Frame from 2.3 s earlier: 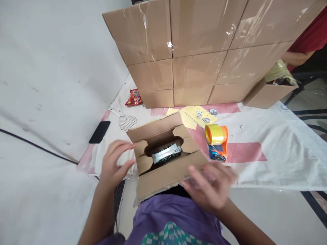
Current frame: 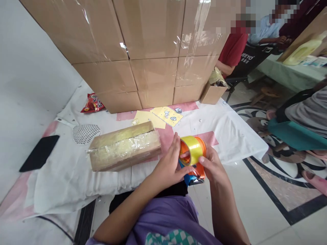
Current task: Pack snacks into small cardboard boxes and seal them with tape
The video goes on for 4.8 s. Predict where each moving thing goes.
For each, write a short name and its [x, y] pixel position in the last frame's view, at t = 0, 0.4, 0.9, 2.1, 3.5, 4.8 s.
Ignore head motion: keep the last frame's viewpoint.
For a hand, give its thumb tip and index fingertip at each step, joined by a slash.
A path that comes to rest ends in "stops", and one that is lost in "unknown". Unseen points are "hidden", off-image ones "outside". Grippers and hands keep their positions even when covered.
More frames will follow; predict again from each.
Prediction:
small cardboard box with taped flaps: [125, 148] [125, 148] [125, 148] [125, 148] [127, 145] [114, 145]
orange and blue tape dispenser with yellow tape: [193, 159] [192, 154] [192, 156] [184, 145] [185, 142] [185, 142]
left hand: [194, 168]/[182, 135] [189, 170]/[186, 151] [189, 180]/[189, 186] [117, 170]/[115, 154] [137, 156]/[141, 150] [120, 160]/[124, 155]
right hand: [196, 157]/[189, 146] [199, 150]/[189, 148] [195, 154]/[191, 150] [183, 131]/[182, 136] [177, 111]/[179, 112] [149, 149]/[147, 146]

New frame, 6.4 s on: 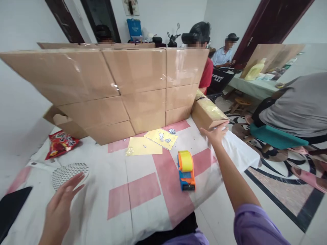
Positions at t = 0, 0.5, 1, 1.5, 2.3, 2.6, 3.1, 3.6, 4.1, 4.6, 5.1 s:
small cardboard box with taped flaps: [64, 122] [64, 122] outside [100, 178] [113, 171] [122, 167] [116, 177] [111, 173] [95, 180] [101, 175] [98, 176]
red snack packet: [61, 144] [61, 144] [61, 144] [61, 144] [61, 144] [61, 144] [4, 137] [118, 174] [104, 180] [104, 180] hidden
right hand: [203, 130]/[231, 125] [67, 151]/[68, 135] [62, 146]/[57, 144] [116, 171]/[122, 142] [143, 156]/[144, 141] [146, 155]/[149, 144] [144, 160]/[147, 148] [141, 163]/[145, 148] [135, 174]/[129, 164] [132, 147]/[129, 134] [121, 166]/[117, 161]

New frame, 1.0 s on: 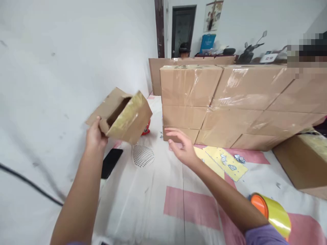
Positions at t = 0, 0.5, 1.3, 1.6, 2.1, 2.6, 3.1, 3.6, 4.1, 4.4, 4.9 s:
small cardboard box with taped flaps: [122, 117] [173, 175] [183, 175] [183, 173] [179, 180] [180, 175] [182, 180] [185, 178] [185, 178] [182, 183] [185, 196]
red snack packet: [147, 128] [147, 128] [147, 128] [147, 128] [129, 117] [188, 181] [182, 182] [182, 182] hidden hidden hidden
orange and blue tape dispenser with yellow tape: [271, 216] [271, 216] [271, 216] [271, 216] [271, 216] [271, 216] [271, 216] [271, 216] [271, 216] [271, 216] [253, 227]
left hand: [101, 118]/[104, 118] [153, 155]/[151, 153] [154, 166]/[154, 164] [151, 141]/[150, 141] [115, 119]/[120, 121] [173, 171]/[176, 167] [147, 201]/[152, 167] [160, 174]/[154, 154] [186, 186]/[184, 164] [185, 194]/[185, 177] [226, 232]/[219, 218]
right hand: [169, 140]/[166, 137] [191, 179]/[195, 150] [219, 177]/[216, 159] [219, 177]/[216, 164] [214, 180]/[213, 167] [212, 183]/[211, 166] [212, 194]/[202, 177] [214, 164]/[207, 147] [199, 177]/[193, 169] [290, 225]/[303, 224] [261, 230]/[250, 217]

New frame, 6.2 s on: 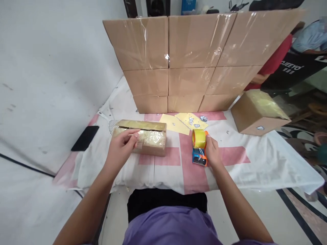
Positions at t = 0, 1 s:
left hand: [140, 134]/[141, 131] [141, 144]/[144, 137]
right hand: [208, 133]/[205, 145] [193, 112]/[195, 116]

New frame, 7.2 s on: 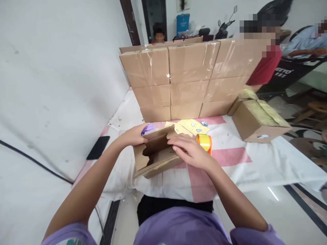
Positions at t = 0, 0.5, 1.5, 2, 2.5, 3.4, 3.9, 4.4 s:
small cardboard box with taped flaps: [156, 152] [158, 158] [164, 149] [164, 145] [162, 140] [161, 141] [159, 146] [159, 146]
orange and blue tape dispenser with yellow tape: [204, 144] [204, 144] [204, 144] [204, 144] [204, 144] [201, 151] [197, 166] [199, 161]
purple soft packet: [148, 129] [154, 134] [157, 135] [163, 143] hidden hidden hidden hidden
left hand: [148, 142]/[151, 128] [150, 140]/[151, 133] [152, 143]/[151, 135] [150, 145]/[153, 141] [141, 145]/[138, 150] [157, 149]/[158, 139] [195, 179]/[199, 186] [191, 187]/[192, 197]
right hand: [176, 148]/[169, 148] [172, 168]/[171, 161] [188, 142]/[186, 137] [191, 142]/[191, 128] [185, 132]/[183, 124] [199, 150]/[198, 149] [201, 168]/[195, 173] [216, 155]/[206, 161]

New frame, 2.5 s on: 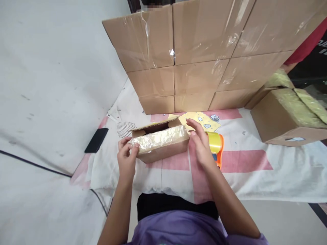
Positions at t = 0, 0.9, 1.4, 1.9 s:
small cardboard box with taped flaps: [160, 140] [160, 140] [157, 147] [157, 147]
orange and blue tape dispenser with yellow tape: [216, 148] [208, 153] [203, 176] [206, 171]
left hand: [136, 145]/[133, 150] [155, 150]/[157, 137] [199, 196]/[204, 202] [194, 201]/[194, 210]
right hand: [191, 131]/[188, 120] [206, 153]/[205, 150] [209, 181]/[200, 182] [232, 169]/[216, 172]

